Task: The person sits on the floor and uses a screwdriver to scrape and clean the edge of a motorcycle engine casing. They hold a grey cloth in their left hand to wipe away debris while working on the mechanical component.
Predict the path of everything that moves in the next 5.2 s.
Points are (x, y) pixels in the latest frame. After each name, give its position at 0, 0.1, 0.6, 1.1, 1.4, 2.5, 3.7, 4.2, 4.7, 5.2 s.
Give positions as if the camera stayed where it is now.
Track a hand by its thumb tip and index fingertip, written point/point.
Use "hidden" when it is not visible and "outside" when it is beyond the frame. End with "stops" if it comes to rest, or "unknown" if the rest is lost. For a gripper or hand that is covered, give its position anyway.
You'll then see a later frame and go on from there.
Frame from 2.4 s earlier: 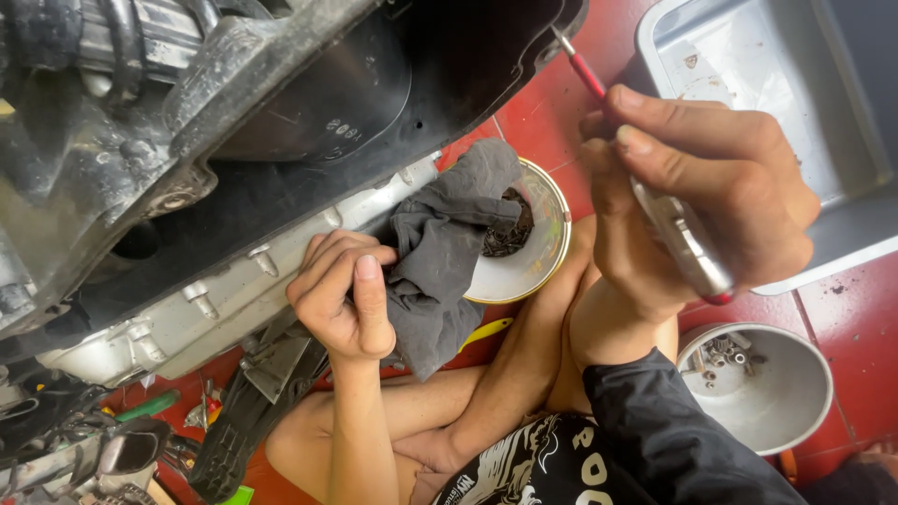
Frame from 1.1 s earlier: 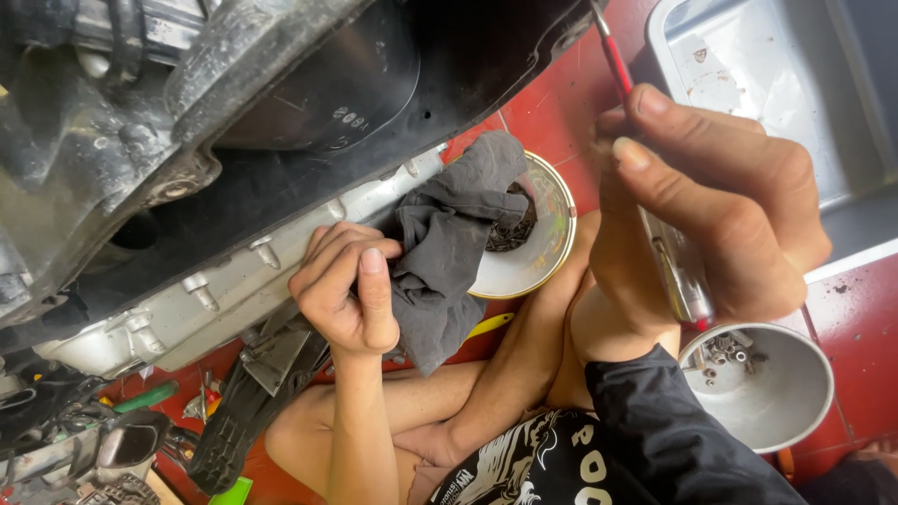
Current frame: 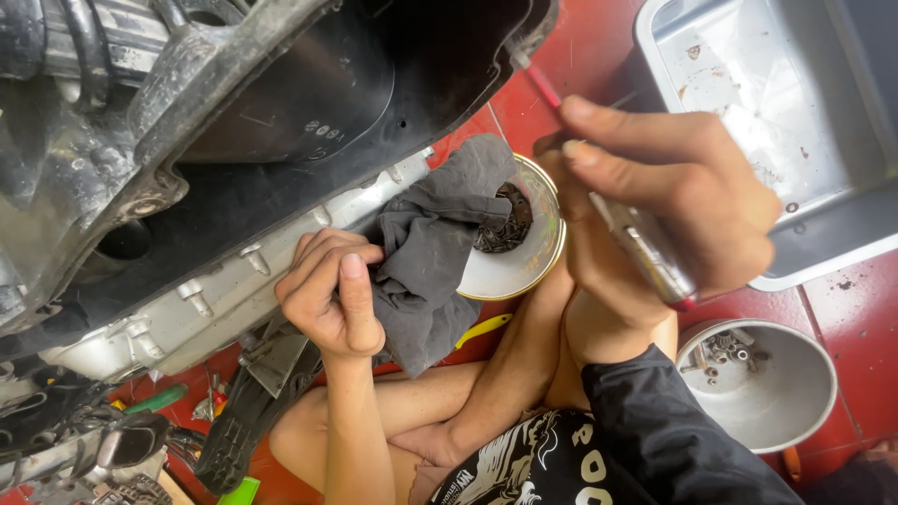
red screwdriver with clear handle: (600, 180) (598, 179) (565, 188) (580, 180) (575, 180) (626, 204) (596, 174) (609, 171) (581, 176) (601, 165)
right hand: (542, 151)/(582, 177) (548, 153)/(578, 168) (522, 146)/(559, 182) (555, 138)/(596, 170) (559, 139)/(594, 169) (616, 167)/(649, 179) (564, 127)/(603, 174) (588, 132)/(619, 157) (544, 130)/(569, 177) (574, 117)/(601, 163)

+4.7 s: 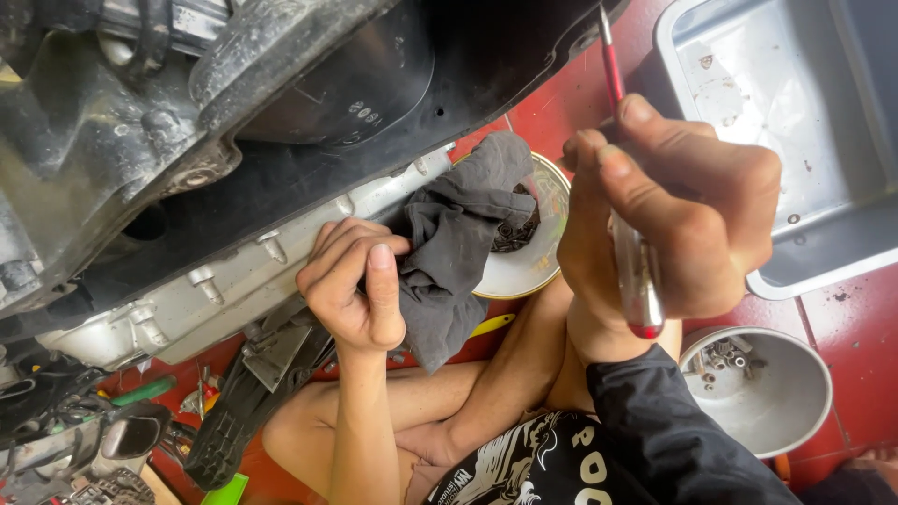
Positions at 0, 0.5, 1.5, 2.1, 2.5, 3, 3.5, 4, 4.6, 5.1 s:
red screwdriver with clear handle: (624, 171) (648, 161) (671, 166) (622, 176) (592, 190) (613, 174) (593, 176) (576, 166) (579, 166) (613, 155)
right hand: (587, 122)/(613, 171) (621, 110)/(651, 158) (646, 129)/(680, 150) (599, 131)/(622, 177) (560, 151)/(600, 187) (591, 151)/(667, 167) (582, 150)/(624, 176) (554, 143)/(606, 181) (557, 150)/(606, 183) (588, 127)/(653, 174)

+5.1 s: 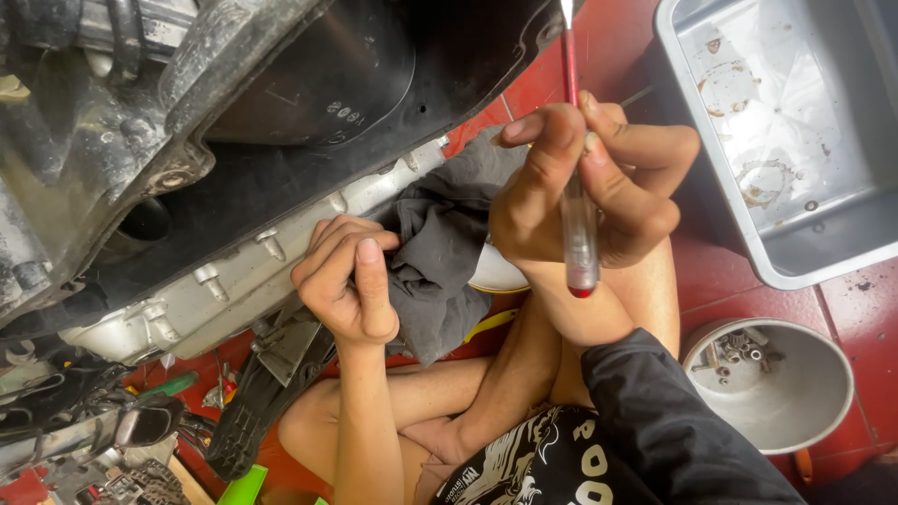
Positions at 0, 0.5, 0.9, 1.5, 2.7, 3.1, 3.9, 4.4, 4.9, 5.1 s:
red screwdriver with clear handle: (575, 147) (576, 133) (596, 118) (599, 111) (581, 174) (593, 158) (595, 159) (597, 171) (590, 160) (600, 155)
right hand: (554, 122)/(610, 164) (551, 130)/(597, 161) (572, 127)/(622, 139) (569, 112)/(627, 130) (545, 124)/(568, 172) (551, 108)/(584, 166) (559, 138)/(592, 155) (562, 155)/(597, 167) (562, 135)/(577, 170) (565, 129)/(589, 165)

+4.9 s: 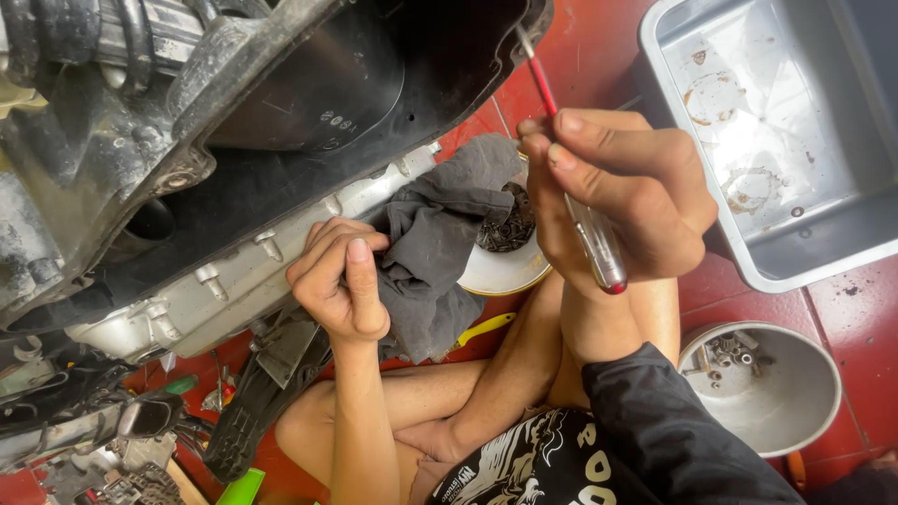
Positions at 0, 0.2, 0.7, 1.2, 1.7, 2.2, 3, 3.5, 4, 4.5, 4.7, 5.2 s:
red screwdriver with clear handle: (568, 160) (576, 154) (566, 166) (579, 157) (597, 144) (610, 123) (594, 98) (594, 105) (586, 93) (620, 92) (600, 90) (607, 127)
right hand: (542, 137)/(556, 170) (544, 131)/(566, 164) (522, 138)/(544, 173) (539, 127)/(562, 170) (548, 142)/(567, 167) (567, 136)/(589, 156) (570, 128)/(604, 111) (570, 130)/(599, 122) (563, 128)/(601, 110) (595, 118)/(630, 95) (576, 114)/(614, 100) (580, 115)/(610, 127)

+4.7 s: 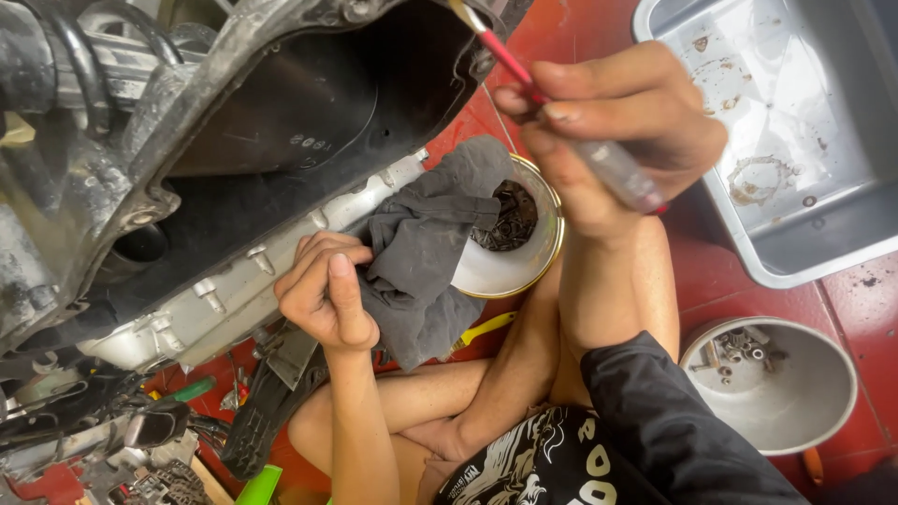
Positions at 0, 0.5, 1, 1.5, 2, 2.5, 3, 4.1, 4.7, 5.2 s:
red screwdriver with clear handle: (556, 107) (560, 145) (554, 179) (544, 181) (550, 186) (529, 176) (490, 189) (471, 175) (474, 154) (467, 152)
grey cloth: (422, 250) (422, 255) (422, 255) (419, 253) (410, 259) (413, 264) (410, 263) (414, 271) stops
left hand: (353, 263)/(376, 262) (351, 265)/(375, 263) (349, 264)/(375, 265) (350, 261)/(375, 262) (343, 258)/(368, 258) (345, 255)/(373, 258) (332, 248)/(377, 256) (338, 250)/(382, 255) (347, 253)/(377, 256) (357, 258)/(381, 260)
right hand: (536, 129)/(567, 118) (538, 132)/(560, 146) (516, 177)/(535, 167) (510, 151)/(534, 163) (522, 152)/(530, 155) (516, 139)/(522, 164) (473, 161)/(468, 181) (435, 169)/(439, 154) (459, 170)/(495, 126) (455, 167)/(478, 141)

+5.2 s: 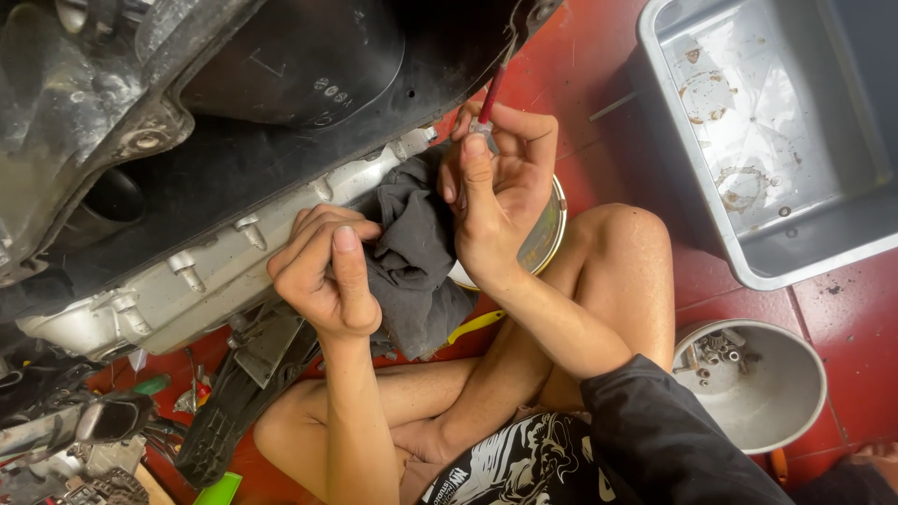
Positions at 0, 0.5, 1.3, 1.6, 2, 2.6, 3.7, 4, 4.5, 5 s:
red screwdriver with clear handle: (483, 126) (486, 129) (489, 129) (492, 122) (490, 130) (498, 128) (491, 144) (486, 150) (487, 140) (465, 163)
grey cloth: (415, 252) (414, 256) (416, 253) (415, 249) (416, 257) (417, 253) (415, 254) (415, 254) (415, 256) (404, 271)
left hand: (357, 236)/(381, 241) (361, 239)/(387, 245) (360, 242)/(385, 245) (360, 239)/(383, 242) (353, 237)/(390, 243) (350, 234)/(388, 243) (350, 238)/(389, 246) (350, 238)/(389, 246) (350, 239)/(389, 246) (338, 231)/(386, 239)
right hand: (469, 142)/(495, 116) (478, 145)/(501, 123) (489, 146)/(505, 122) (491, 138)/(506, 118) (495, 143)/(507, 124) (499, 140)/(510, 117) (492, 158)/(505, 136) (489, 163)/(502, 142) (483, 151)/(500, 135) (466, 172)/(477, 157)

